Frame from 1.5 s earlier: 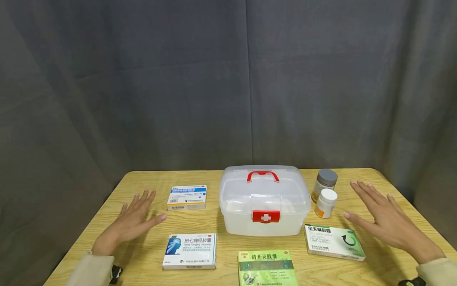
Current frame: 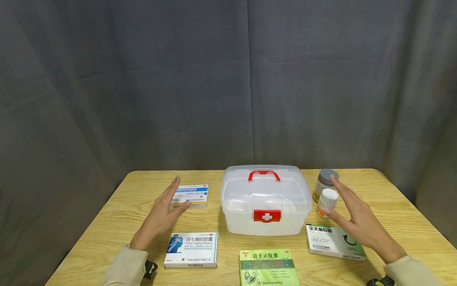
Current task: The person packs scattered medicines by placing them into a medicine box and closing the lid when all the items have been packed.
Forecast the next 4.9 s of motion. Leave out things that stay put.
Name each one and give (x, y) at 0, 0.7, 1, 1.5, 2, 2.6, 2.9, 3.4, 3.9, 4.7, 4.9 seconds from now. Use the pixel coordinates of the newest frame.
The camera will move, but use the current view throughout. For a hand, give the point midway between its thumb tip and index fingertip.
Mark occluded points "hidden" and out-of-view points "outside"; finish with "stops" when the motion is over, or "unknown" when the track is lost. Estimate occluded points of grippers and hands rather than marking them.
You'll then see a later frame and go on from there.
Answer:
left hand: (188, 186) (204, 188) (209, 190) (221, 193) (227, 194) (227, 193) (227, 193) (227, 190) (227, 187) (226, 183) (225, 182)
right hand: (322, 191) (311, 193) (308, 195) (305, 193) (302, 195) (302, 195) (302, 195) (303, 192) (303, 189) (303, 184) (303, 184)

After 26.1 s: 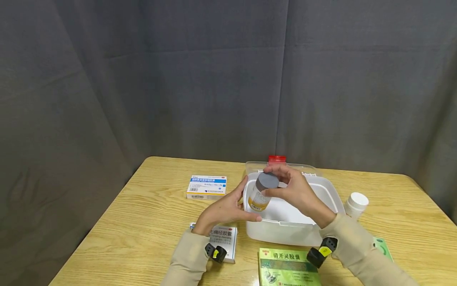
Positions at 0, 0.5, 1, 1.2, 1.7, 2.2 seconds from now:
right hand: (262, 180) (258, 185) (256, 188) (256, 189) (254, 188) (261, 186)

